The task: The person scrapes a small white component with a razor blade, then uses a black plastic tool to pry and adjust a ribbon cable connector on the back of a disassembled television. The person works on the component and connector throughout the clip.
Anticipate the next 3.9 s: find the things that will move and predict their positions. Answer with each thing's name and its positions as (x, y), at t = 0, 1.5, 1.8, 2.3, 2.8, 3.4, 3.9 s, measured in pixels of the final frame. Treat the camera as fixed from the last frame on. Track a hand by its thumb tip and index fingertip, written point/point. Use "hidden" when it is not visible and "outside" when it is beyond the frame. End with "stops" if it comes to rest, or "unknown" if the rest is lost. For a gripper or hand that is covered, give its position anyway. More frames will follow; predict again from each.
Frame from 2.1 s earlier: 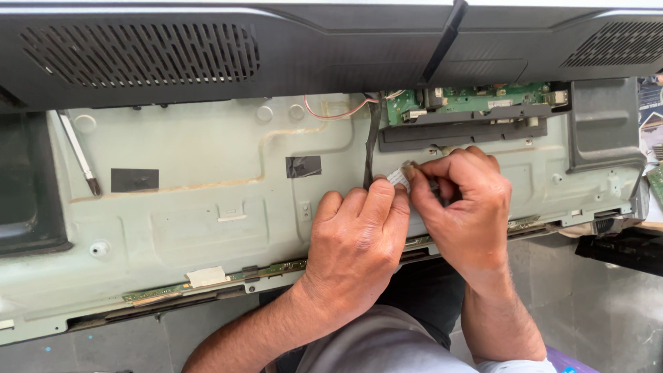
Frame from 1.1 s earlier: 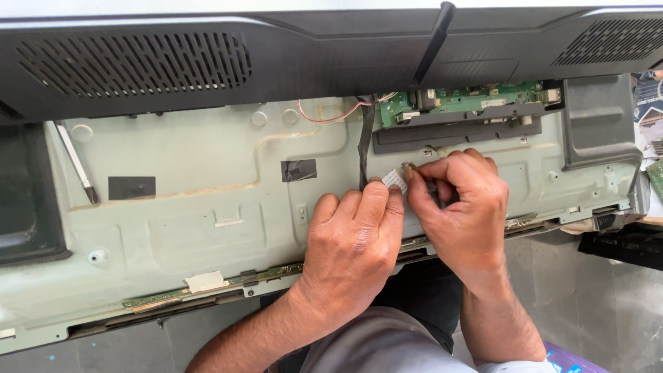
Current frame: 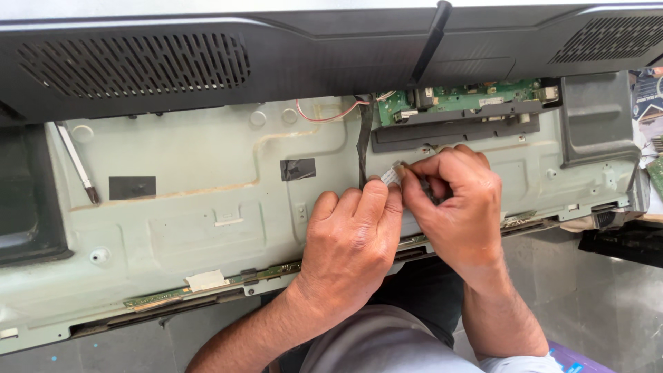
double-edge razor blade: (408, 172) (410, 170) (407, 174) (410, 180) (436, 164) hidden hidden
black flat ribbon cable with white and blue end: (362, 165) (363, 165) (362, 165) (361, 165) (357, 163) (348, 160) (343, 158)
left hand: (383, 220)/(388, 184) (383, 224)/(388, 186) (383, 223)/(388, 183) (382, 217)/(389, 183) (391, 208)/(386, 186) (388, 208)/(382, 185) (382, 205)/(380, 185)
right hand: (405, 172)/(418, 179) (408, 171)/(421, 177) (407, 173)/(421, 179) (413, 183)/(423, 188) (436, 168)/(445, 172) (411, 230)/(419, 229) (405, 218)/(418, 216)

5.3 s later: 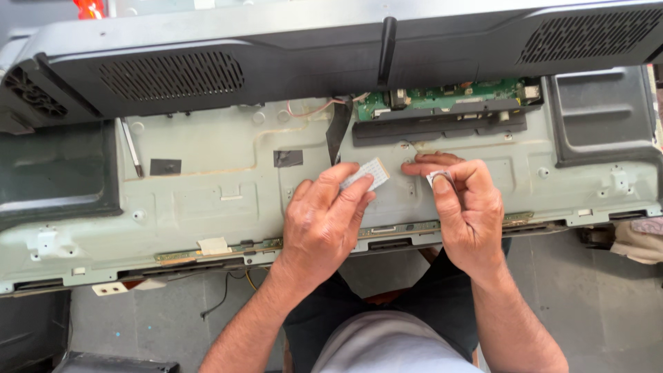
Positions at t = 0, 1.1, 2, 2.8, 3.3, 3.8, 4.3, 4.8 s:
double-edge razor blade: (438, 179) (407, 138) (411, 149) stops
black flat ribbon cable with white and blue end: (335, 153) (348, 148) (346, 145) (353, 161) (355, 164) (373, 154) (374, 157) (381, 159)
left hand: (370, 196)/(368, 176) (351, 170)/(350, 167) (350, 165)/(348, 160) (350, 189)/(352, 183) (354, 201)/(359, 190) (380, 200)/(383, 188) (381, 196)/(375, 176) (357, 230)/(349, 224)
right hand: (437, 177)/(437, 176) (403, 122)/(414, 120) (388, 208)/(387, 205) (394, 225)/(392, 221) (425, 217)/(429, 212) (399, 201)/(396, 169) (390, 191)/(384, 148) (397, 195)/(380, 153)

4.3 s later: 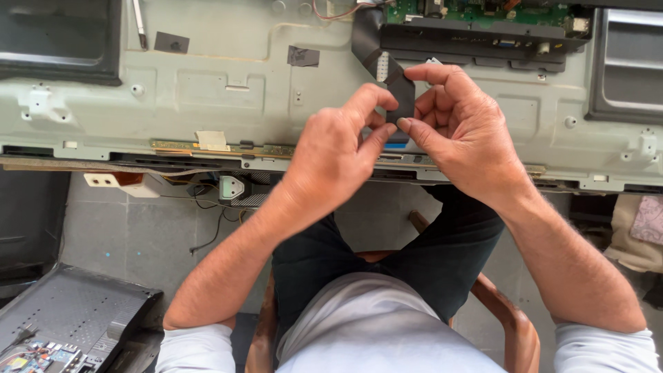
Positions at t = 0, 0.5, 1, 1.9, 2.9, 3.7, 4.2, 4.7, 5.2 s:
black flat ribbon cable with white and blue end: (394, 81) (401, 86) (378, 81) (390, 82) stops
left hand: (393, 123)/(391, 100) (362, 160)/(354, 150) (361, 95)/(372, 58) (371, 171)/(366, 150) (377, 166)/(370, 146) (379, 153)/(373, 137) (394, 135)/(378, 111) (384, 162)/(384, 134) (370, 166)/(382, 136)
right hand: (403, 124)/(406, 76) (410, 130)/(401, 80) (394, 114)/(394, 87) (392, 107)/(408, 113) (401, 108)/(412, 112) (401, 103)/(411, 107) (401, 103)/(410, 107) (400, 104)/(413, 104) (442, 135)/(388, 124)

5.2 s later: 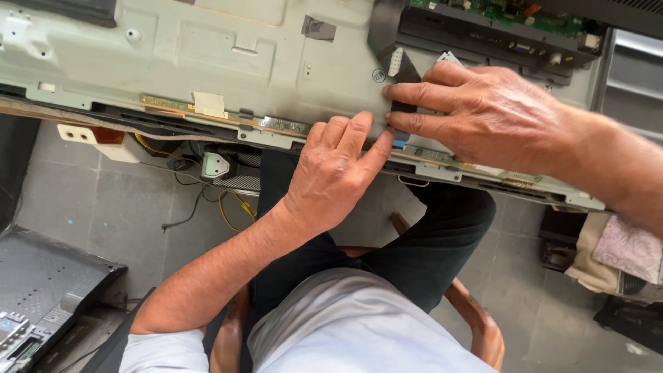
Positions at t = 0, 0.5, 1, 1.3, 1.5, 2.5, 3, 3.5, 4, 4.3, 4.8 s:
black flat ribbon cable with white and blue end: (404, 73) (405, 72) (406, 73) (405, 72) (406, 71) (411, 71) (412, 70) (413, 63) stops
left hand: (368, 156)/(385, 127) (362, 161)/(368, 136) (359, 165)/(367, 138) (360, 161)/(364, 144) (359, 160)/(362, 145) (362, 157)/(365, 144) (363, 154)/(362, 148) stops
right hand: (442, 134)/(391, 116) (439, 120)/(391, 118) (441, 120)/(402, 117) (438, 129)/(401, 123) (436, 131)/(405, 124) (437, 141)/(409, 131) (437, 140)/(409, 132) (445, 133)/(402, 130) (447, 127)/(400, 126) (439, 128)/(395, 128) (442, 134)/(403, 130)

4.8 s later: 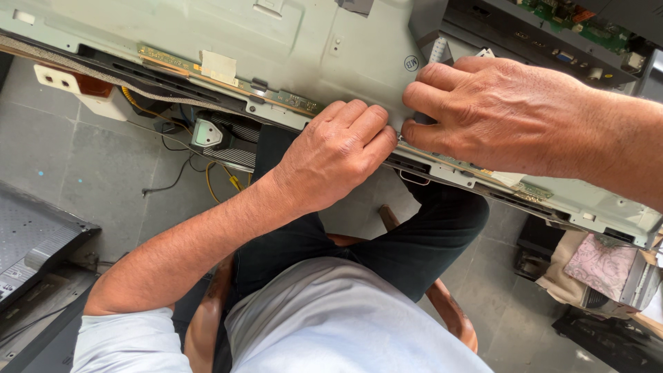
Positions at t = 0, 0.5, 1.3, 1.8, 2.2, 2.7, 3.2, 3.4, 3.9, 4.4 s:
left hand: (375, 149)/(376, 140) (374, 147)/(377, 140) (379, 151)/(391, 135) (381, 153)/(392, 137) (380, 159)/(391, 139) (386, 180)/(399, 150) (386, 180)/(406, 149) stops
right hand: (458, 135)/(417, 125) (461, 136)/(421, 126) (461, 131)/(410, 124) (459, 127)/(413, 124) (466, 132)/(415, 127) (469, 133)/(419, 123) (469, 131)/(422, 121) (469, 132)/(421, 122) (465, 136)/(420, 123) (472, 135)/(425, 121)

